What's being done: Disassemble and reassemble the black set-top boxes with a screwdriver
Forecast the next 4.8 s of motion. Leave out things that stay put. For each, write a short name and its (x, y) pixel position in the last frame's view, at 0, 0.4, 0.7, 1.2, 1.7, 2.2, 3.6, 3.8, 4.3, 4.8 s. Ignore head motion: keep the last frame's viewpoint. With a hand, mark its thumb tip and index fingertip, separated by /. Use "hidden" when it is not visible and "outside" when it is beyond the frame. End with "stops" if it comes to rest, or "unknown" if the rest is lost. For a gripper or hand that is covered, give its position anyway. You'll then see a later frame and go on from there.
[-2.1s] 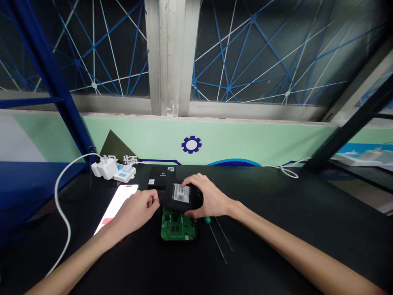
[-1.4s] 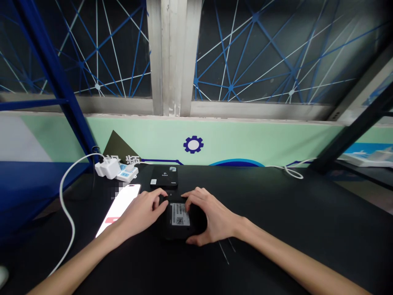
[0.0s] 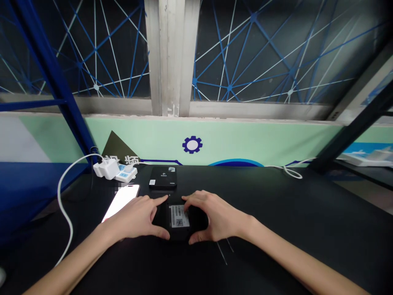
green and black screwdriver: (220, 248) (220, 248) (220, 248) (210, 224) (205, 182) (204, 182) (197, 187) (194, 188) (193, 190) (195, 186)
left hand: (171, 236)/(167, 196) (171, 238)/(168, 196) (169, 236)/(168, 198) (166, 241)/(168, 201) (168, 243)/(169, 202) (167, 245)/(168, 203) (162, 208)/(166, 204) (160, 208)/(167, 207) (159, 208)/(169, 206) (165, 210)/(168, 208)
right hand: (192, 246)/(186, 215) (191, 247)/(186, 215) (198, 223)/(190, 193) (205, 229)/(196, 198) (202, 183)/(209, 165) (200, 183)/(214, 172) (196, 184)/(209, 177) (194, 185)/(205, 180) (191, 188)/(204, 181) (197, 181)/(206, 180)

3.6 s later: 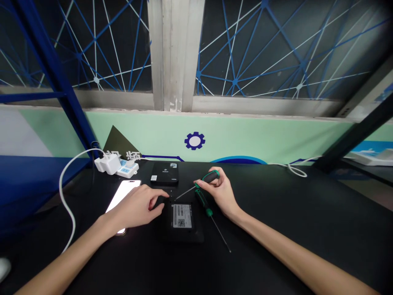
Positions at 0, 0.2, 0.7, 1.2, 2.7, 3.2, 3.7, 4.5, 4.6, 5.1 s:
green and black screwdriver: (200, 184) (196, 185) (195, 187) (197, 183) (199, 185) (198, 186) (202, 186) (201, 186) (204, 186) (213, 182)
left hand: (163, 204)/(167, 200) (162, 204)/(168, 203) (160, 204)/(170, 203) (166, 206)/(169, 204) (171, 217)/(171, 195) (170, 215)/(175, 203) (169, 214)/(175, 205) (169, 206)/(173, 198) (169, 207)/(172, 195) (170, 207)/(171, 195)
right hand: (198, 181)/(211, 174) (196, 182)/(207, 177) (193, 185)/(206, 178) (199, 178)/(208, 176) (199, 179)/(207, 178) (199, 179)/(207, 179) (202, 178)/(209, 179) (201, 179)/(209, 179) (202, 177)/(210, 176) (211, 171)/(217, 171)

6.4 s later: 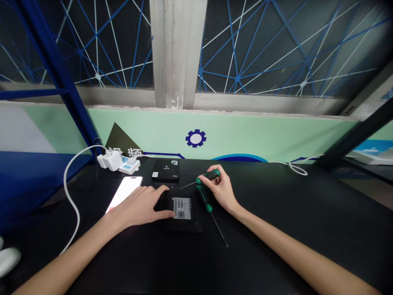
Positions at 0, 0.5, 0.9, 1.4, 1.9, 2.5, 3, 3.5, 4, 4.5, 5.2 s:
green and black screwdriver: (200, 180) (195, 181) (197, 179) (204, 179) (206, 190) (204, 194) (205, 191) (205, 192) (205, 192) (205, 192) (204, 185)
left hand: (174, 213)/(167, 190) (175, 214)/(169, 191) (174, 214)/(168, 191) (174, 214)/(171, 189) (174, 212)/(172, 190) (174, 212)/(172, 190) (173, 212)/(172, 190) (173, 211)/(172, 190) (174, 235)/(189, 223) (176, 235)/(190, 226) (172, 205)/(156, 207)
right hand: (201, 176)/(210, 174) (195, 180)/(203, 176) (198, 176)/(206, 175) (206, 171)/(211, 170) (201, 177)/(207, 178) (199, 180)/(205, 180) (200, 178)/(207, 180) (201, 179)/(207, 181) (201, 179)/(207, 180) (201, 179)/(207, 180) (203, 173)/(211, 176)

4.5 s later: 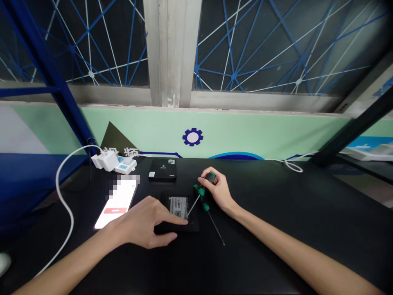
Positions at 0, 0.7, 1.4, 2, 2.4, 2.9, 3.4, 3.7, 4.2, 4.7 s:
green and black screwdriver: (202, 191) (201, 184) (198, 179) (202, 180) (200, 176) (195, 174) (192, 175) stops
left hand: (173, 234)/(187, 225) (169, 205)/(153, 207) (165, 191)/(164, 191) (167, 191)/(173, 188) (168, 191)/(174, 187) (168, 191)/(175, 188) (169, 192)/(175, 189) (169, 192)/(174, 189) (168, 192)/(169, 190) (169, 194)/(170, 190)
right hand: (198, 177)/(204, 179) (200, 172)/(207, 174) (201, 172)/(208, 172) (204, 172)/(212, 169) (200, 172)/(207, 164) (190, 177)/(187, 174) (189, 178)/(183, 173) (189, 179)/(184, 175) (192, 179)/(186, 176) (190, 180)/(189, 178)

